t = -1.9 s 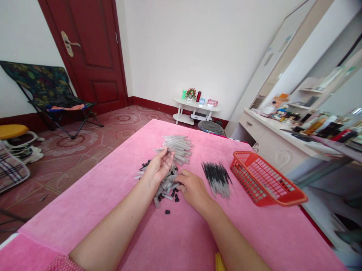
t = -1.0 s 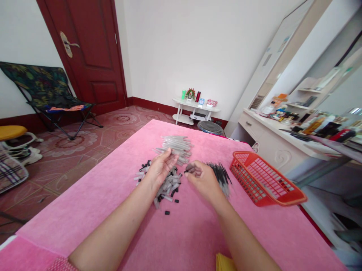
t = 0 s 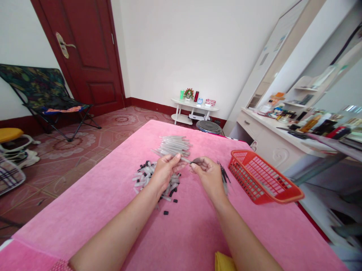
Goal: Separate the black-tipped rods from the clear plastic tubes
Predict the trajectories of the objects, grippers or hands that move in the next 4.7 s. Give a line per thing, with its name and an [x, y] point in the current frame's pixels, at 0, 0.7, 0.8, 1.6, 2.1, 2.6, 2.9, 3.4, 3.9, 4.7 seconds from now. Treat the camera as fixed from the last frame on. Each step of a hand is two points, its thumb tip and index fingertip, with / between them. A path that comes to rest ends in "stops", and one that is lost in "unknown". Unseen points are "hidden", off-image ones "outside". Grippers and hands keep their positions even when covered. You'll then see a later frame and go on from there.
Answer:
clear plastic pen tube: [178, 158] [179, 158] [180, 160] [178, 159] [177, 158] [165, 151] [169, 152] [194, 158] [196, 162] [196, 168]
clear pen cap: hidden hidden hidden hidden hidden [168, 203] [184, 179] [207, 157] [204, 161] hidden
left hand: [182, 156]/[182, 157] [183, 157]/[183, 157] [183, 157]/[183, 157] [183, 157]/[183, 157] [180, 156]/[181, 155] [171, 150]/[172, 145] [174, 151]/[176, 147] [186, 160]/[181, 168] [188, 162]/[182, 171] [190, 172]/[193, 172]
right hand: [192, 164]/[193, 164] [192, 162]/[192, 168] [193, 161]/[192, 171] [191, 162]/[191, 172] [191, 162]/[188, 174] [169, 203]/[173, 199] [187, 183]/[188, 185] [210, 159]/[208, 157] [207, 162]/[203, 160] [204, 170]/[203, 174]

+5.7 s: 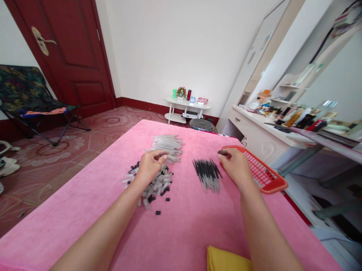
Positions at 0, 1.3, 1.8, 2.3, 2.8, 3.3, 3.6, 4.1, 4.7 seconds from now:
clear plastic pen tube: hidden [184, 153] [146, 145] [147, 146] [148, 146] [150, 147] [151, 148] stops
black-tipped refill rod: hidden hidden hidden hidden hidden hidden hidden [193, 168] [181, 170]
left hand: [167, 156]/[170, 153] [176, 161]/[178, 161] [159, 145]/[162, 147] [159, 145]/[161, 148] [159, 146]/[161, 148] [161, 147]/[163, 149] [162, 147]/[164, 150] [164, 148]/[165, 151] [160, 148]/[163, 150]
right hand: [220, 155]/[218, 154] [196, 157]/[197, 164] [152, 197]/[154, 194] [154, 199]/[153, 193] [167, 186]/[167, 184] [200, 172]/[202, 172] [197, 174]/[200, 173] [196, 174]/[198, 174] [189, 175]/[186, 177]

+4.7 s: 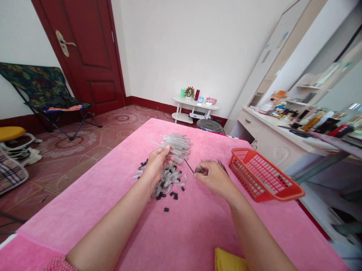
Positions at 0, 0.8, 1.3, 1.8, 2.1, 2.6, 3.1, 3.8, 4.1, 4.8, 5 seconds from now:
clear plastic pen tube: [163, 148] [172, 156] [166, 150] [165, 149] [172, 153] [175, 154] [178, 156] [179, 156] [179, 156] [180, 158] [183, 161]
small black end plug: hidden [166, 209] [166, 209] [185, 179] [195, 162] [195, 160] [194, 161] [193, 161] [193, 161] [194, 162] [196, 164]
left hand: [171, 146]/[173, 149] [181, 152]/[179, 157] [171, 148]/[172, 149] [168, 147]/[170, 148] [179, 150]/[179, 153] [181, 152]/[181, 155] [183, 153]/[182, 157] [183, 153]/[183, 156] [184, 153]/[183, 156] [186, 155]/[185, 157] [186, 157]/[186, 157]
right hand: [199, 175]/[196, 177] [205, 173]/[202, 174] [184, 172]/[183, 171] [172, 192]/[171, 191] [198, 161]/[195, 159] [197, 162]/[197, 160] [195, 163]/[195, 160] [195, 164]/[195, 161] [195, 163]/[195, 160] [195, 162]/[195, 162] [198, 161]/[195, 169]

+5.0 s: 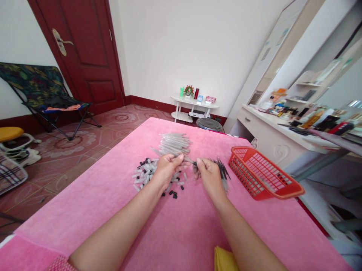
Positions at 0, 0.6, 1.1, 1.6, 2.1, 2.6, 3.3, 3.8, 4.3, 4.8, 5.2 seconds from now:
clear plastic pen tube: [182, 160] [181, 159] [180, 159] [180, 159] [181, 160] [179, 157] [172, 154] [195, 159] [196, 159] [195, 161] [192, 163]
clear pen cap: hidden hidden hidden hidden hidden hidden [194, 171] [207, 158] [208, 158] [203, 160] hidden
left hand: [185, 155]/[185, 156] [185, 155]/[185, 157] [185, 156]/[184, 157] [186, 156]/[186, 158] [187, 157]/[185, 157] [183, 155]/[182, 152] [182, 152]/[183, 153] [189, 162]/[191, 162] [188, 162]/[188, 163] [190, 161]/[187, 170] [189, 166]/[186, 172]
right hand: [197, 159]/[194, 168] [193, 161]/[193, 168] [192, 161]/[193, 168] [192, 161]/[192, 171] [194, 159]/[193, 170] [191, 162]/[189, 173] [195, 171]/[194, 171] [210, 158]/[208, 156] [212, 158]/[208, 156] [205, 161]/[202, 160] [204, 164]/[203, 168]

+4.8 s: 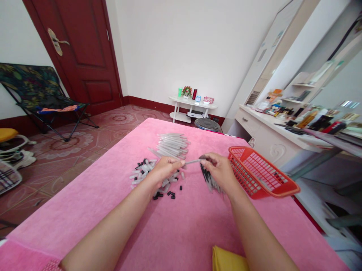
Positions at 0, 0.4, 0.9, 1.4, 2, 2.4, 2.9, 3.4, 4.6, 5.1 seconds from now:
clear plastic pen tube: [192, 161] [190, 164] [196, 170] [254, 159] hidden hidden hidden hidden hidden hidden
clear plastic pen tube: hidden hidden hidden hidden hidden hidden [178, 157] [160, 150] [162, 152] [169, 155]
black-tipped refill rod: hidden hidden hidden hidden hidden hidden hidden hidden [196, 167] [187, 168]
left hand: [188, 162]/[185, 170] [187, 166]/[184, 172] [191, 168]/[192, 160] [177, 154]/[178, 153] [175, 154]/[177, 153] [175, 154]/[178, 154] [178, 154]/[179, 154] [171, 147]/[171, 151] [172, 148]/[172, 152] [174, 149]/[174, 154]
right hand: [203, 162]/[199, 160] [202, 164]/[200, 168] [204, 170]/[202, 174] [257, 162]/[260, 162] [190, 173]/[180, 164] [184, 172]/[174, 163] [189, 170]/[178, 162] [180, 192]/[182, 186] [202, 171]/[200, 172] [196, 173]/[192, 175]

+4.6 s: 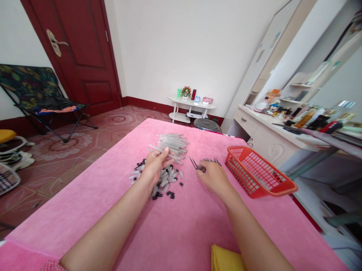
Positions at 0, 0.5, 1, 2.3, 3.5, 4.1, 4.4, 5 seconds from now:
clear plastic pen tube: [161, 152] [168, 155] [165, 153] [177, 160] [178, 160] [179, 162] [179, 161] [170, 157]
black-tipped refill rod: [195, 167] [185, 168] hidden hidden hidden hidden hidden hidden
small black end plug: hidden hidden [201, 155] [189, 163] [188, 164] [189, 164] [190, 164] hidden
left hand: [170, 148]/[171, 153] [173, 149]/[173, 154] [170, 150]/[171, 151] [181, 155]/[181, 159] [183, 158]/[182, 158] [185, 158]/[183, 158] [185, 158]/[182, 158] [178, 154]/[180, 155]
right hand: [200, 171]/[199, 172] [194, 173]/[191, 175] [201, 156]/[197, 156] [190, 166]/[190, 164] [189, 164]/[190, 170] [189, 163]/[189, 174] [189, 162]/[188, 174] [183, 178]/[180, 168]

